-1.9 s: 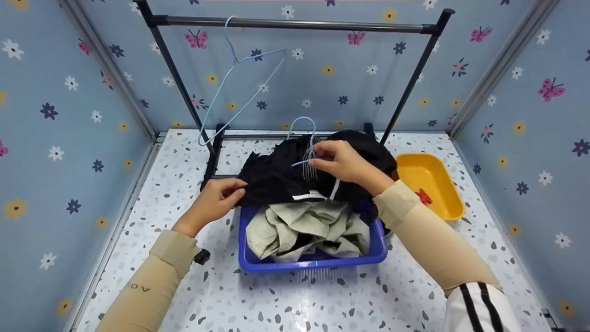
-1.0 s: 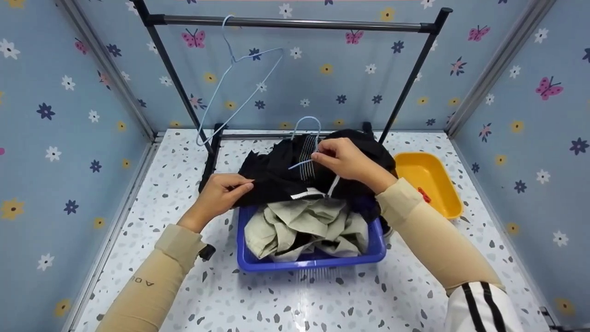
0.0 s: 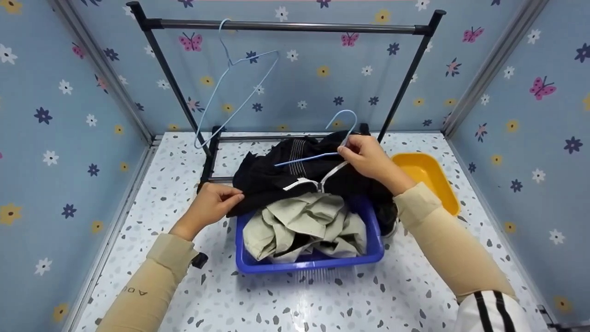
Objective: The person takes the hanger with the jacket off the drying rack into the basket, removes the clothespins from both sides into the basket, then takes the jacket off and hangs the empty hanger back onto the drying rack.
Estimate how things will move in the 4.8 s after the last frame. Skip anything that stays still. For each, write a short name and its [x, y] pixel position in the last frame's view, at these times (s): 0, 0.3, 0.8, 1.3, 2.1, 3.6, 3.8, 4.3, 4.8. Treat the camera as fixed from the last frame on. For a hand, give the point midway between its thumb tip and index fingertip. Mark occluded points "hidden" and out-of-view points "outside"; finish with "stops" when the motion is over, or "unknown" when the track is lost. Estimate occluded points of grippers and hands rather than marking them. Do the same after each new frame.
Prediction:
light blue wire hanger: [334, 157] [333, 155] [330, 156] [326, 156] [308, 147] [323, 105] [329, 95] [347, 73] [349, 81]
left hand: [238, 192] [240, 197] [244, 203] [252, 194] [251, 201] [248, 214] stops
right hand: [335, 149] [335, 147] [336, 141] [330, 142] [310, 128] [331, 93] [338, 83] [356, 63] [353, 67]

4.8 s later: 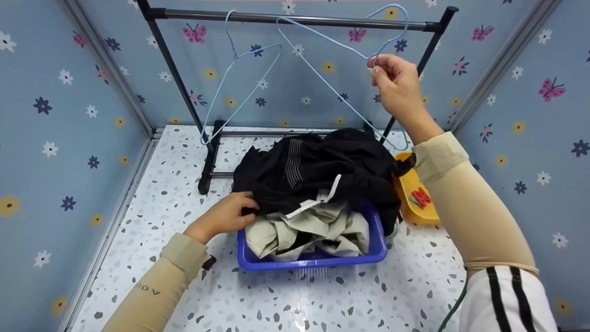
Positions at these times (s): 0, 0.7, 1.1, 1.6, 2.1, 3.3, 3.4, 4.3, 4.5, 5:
light blue wire hanger: [358, 77] [368, 78] [383, 76] [390, 75] [394, 76] [387, 81] stops
right hand: [363, 63] [374, 62] [390, 59] [395, 58] [397, 59] [397, 69] [398, 69] [378, 100] [371, 119] [362, 155]

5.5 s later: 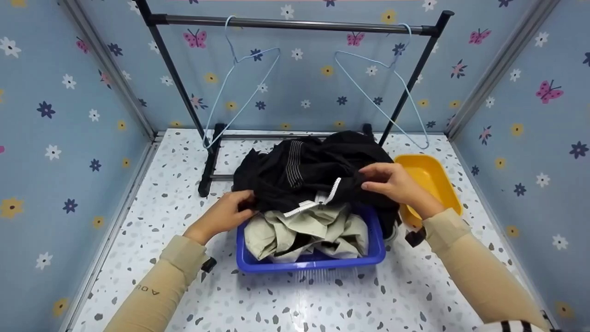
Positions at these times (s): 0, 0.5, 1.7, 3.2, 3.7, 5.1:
black jacket with white stripes: [316, 172] [317, 167] [312, 192] [318, 196] [316, 196] [312, 199]
left hand: [251, 202] [244, 191] [263, 237] [299, 215] [292, 228] [287, 229]
right hand: [355, 175] [354, 172] [327, 227] [379, 165] [377, 171] [328, 166]

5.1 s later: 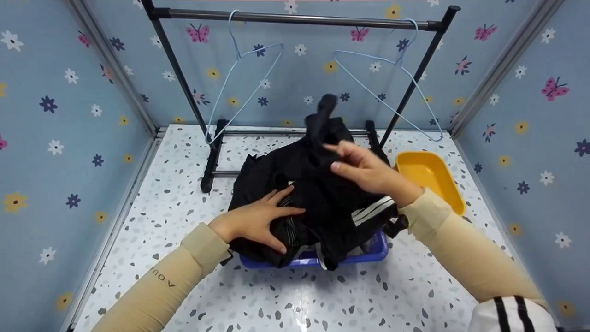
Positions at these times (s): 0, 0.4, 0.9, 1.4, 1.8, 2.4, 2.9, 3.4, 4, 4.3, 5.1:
black jacket with white stripes: [315, 196] [308, 199] [306, 200] stops
right hand: [332, 162] [302, 205] [300, 229] [304, 232] [328, 186] [375, 165] [375, 174] [377, 151] [340, 151] [315, 197] [313, 233]

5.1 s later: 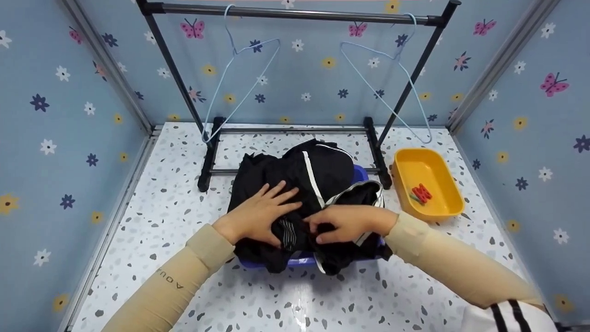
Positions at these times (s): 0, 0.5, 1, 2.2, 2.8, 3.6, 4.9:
black jacket with white stripes: [306, 203] [307, 204] [307, 204] [295, 204] stops
right hand: [312, 232] [352, 178] [370, 186] [305, 184] [307, 207] unknown

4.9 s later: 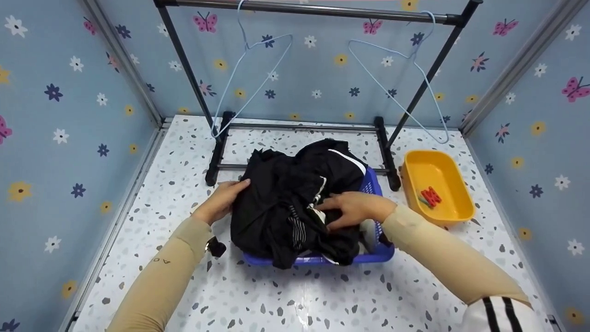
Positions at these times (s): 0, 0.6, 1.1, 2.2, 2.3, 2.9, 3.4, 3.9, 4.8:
black jacket with white stripes: [297, 201] [295, 200] [305, 207] [316, 202] [316, 202] [314, 202] [315, 196] [310, 198] [301, 207]
left hand: [245, 179] [243, 158] [293, 194] [309, 228] unknown

